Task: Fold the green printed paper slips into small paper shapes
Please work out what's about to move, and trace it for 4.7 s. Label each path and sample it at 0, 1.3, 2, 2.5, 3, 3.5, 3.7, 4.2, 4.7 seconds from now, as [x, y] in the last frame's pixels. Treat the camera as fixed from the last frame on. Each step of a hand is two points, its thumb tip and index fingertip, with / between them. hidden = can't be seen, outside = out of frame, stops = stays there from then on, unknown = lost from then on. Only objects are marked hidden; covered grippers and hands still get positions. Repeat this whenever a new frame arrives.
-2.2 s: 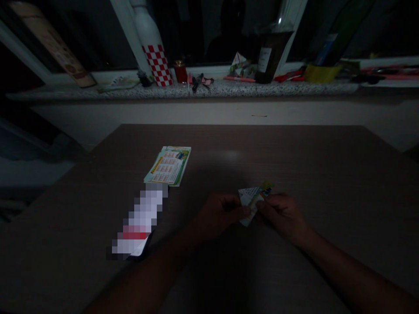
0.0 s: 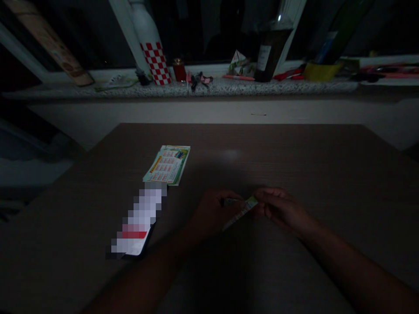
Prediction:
folded green printed paper slip: [243, 209] [232, 224] [240, 223] [238, 204] [238, 202] [246, 183] [248, 182] stops
left hand: [245, 203]/[246, 206] [247, 211]/[244, 218] [249, 216]/[249, 218] [246, 206]/[242, 208] [242, 203]/[237, 210] [238, 191]/[235, 191] [232, 186]/[233, 190] [231, 191]/[233, 187] [232, 190]/[235, 189]
right hand: [256, 195]/[255, 205] [260, 216]/[250, 218] [253, 213]/[257, 225] [253, 204]/[253, 213] [252, 204]/[250, 210] [260, 189]/[260, 194] [262, 188]/[261, 191] [263, 188]/[262, 192] [265, 186]/[264, 191]

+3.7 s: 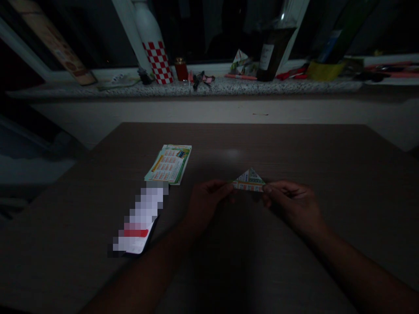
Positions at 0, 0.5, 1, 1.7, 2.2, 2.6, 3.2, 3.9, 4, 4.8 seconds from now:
left hand: [234, 186]/[235, 190] [233, 191]/[235, 186] [234, 190]/[237, 189] [235, 188]/[236, 197] [236, 192]/[236, 201] [236, 190]/[235, 196] [232, 191]/[233, 195] [231, 187]/[233, 189] [230, 187]/[236, 186] [231, 189]/[239, 189]

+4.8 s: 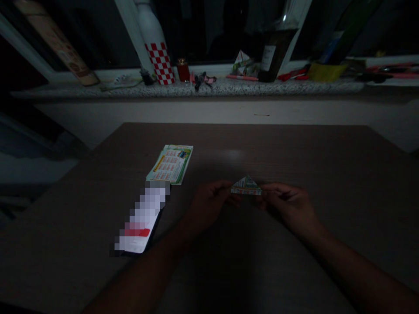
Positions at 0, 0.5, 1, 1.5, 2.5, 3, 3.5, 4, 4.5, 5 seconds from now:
folded green printed paper slip: [246, 187] [246, 182] [241, 184] [241, 184] [242, 194] [245, 199] [247, 205] [246, 204] [245, 200] [246, 204]
left hand: [232, 189]/[240, 190] [229, 190]/[231, 183] [231, 190]/[231, 183] [233, 191]/[232, 184] [235, 198]/[236, 194] [246, 209]/[245, 199] [240, 215]/[248, 203] [246, 201]/[244, 201] [247, 201]/[248, 204] [250, 206]/[251, 208]
right hand: [260, 192]/[257, 191] [260, 189]/[258, 187] [256, 194]/[255, 191] [257, 194]/[255, 192] [256, 202]/[250, 194] [253, 211]/[246, 200] [249, 217]/[245, 200] [259, 207]/[257, 198] [256, 201]/[252, 200] [257, 203]/[255, 208]

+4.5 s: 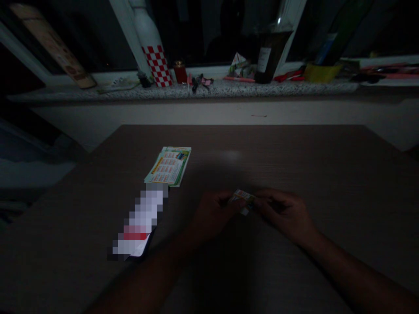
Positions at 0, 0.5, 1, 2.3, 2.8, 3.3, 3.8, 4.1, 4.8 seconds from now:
folded green printed paper slip: [243, 201] [244, 205] [251, 214] [249, 215] [248, 217] [249, 219] [251, 220] [253, 217] [256, 213]
left hand: [245, 202]/[246, 205] [248, 207]/[249, 209] [247, 209]/[246, 213] [245, 209]/[246, 209] [244, 217]/[247, 214] [243, 222]/[243, 218] [241, 219]/[238, 216] [238, 216]/[235, 215] [245, 208]/[248, 210]
right hand: [254, 202]/[250, 201] [255, 204]/[253, 208] [256, 206]/[257, 211] [256, 209]/[253, 211] [253, 218]/[248, 219] [252, 221]/[249, 224] [255, 215]/[254, 218] [260, 210]/[260, 212] [262, 204]/[262, 207]

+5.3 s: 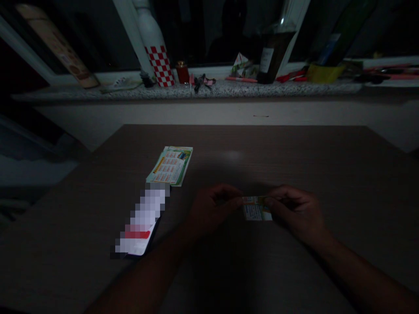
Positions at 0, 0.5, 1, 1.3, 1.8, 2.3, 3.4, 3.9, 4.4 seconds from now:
folded green printed paper slip: [257, 208] [248, 215] [247, 213] [249, 216] [250, 218] [251, 221] [257, 213] [257, 213] [258, 219]
left hand: [244, 201]/[243, 199] [244, 206]/[244, 206] [244, 207]/[241, 209] [246, 215]/[242, 215] [246, 222]/[244, 221] [245, 218]/[240, 218] [248, 206]/[243, 217] [248, 207]/[242, 218] [254, 223]/[262, 214]
right hand: [264, 201]/[265, 203] [253, 209]/[253, 213] [253, 210]/[250, 212] [252, 215]/[250, 218] [252, 221]/[253, 232] [258, 215]/[254, 222] [260, 204]/[259, 209] [258, 202]/[257, 205] [251, 207]/[246, 193]

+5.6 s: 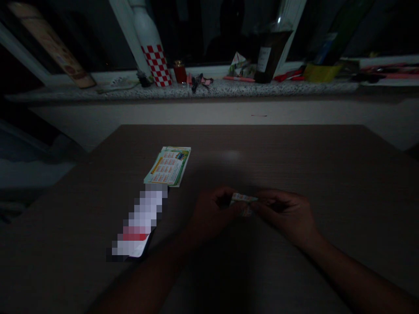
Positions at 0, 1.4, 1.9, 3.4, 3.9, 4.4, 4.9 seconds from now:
left hand: [246, 205]/[242, 202] [245, 211]/[245, 208] [243, 217]/[243, 218] [250, 209]/[250, 207] [252, 208]/[253, 212] [253, 210]/[254, 217] [254, 209]/[258, 216]
right hand: [253, 204]/[253, 201] [256, 213]/[254, 212] [252, 222]/[248, 221] [259, 200]/[260, 203] stops

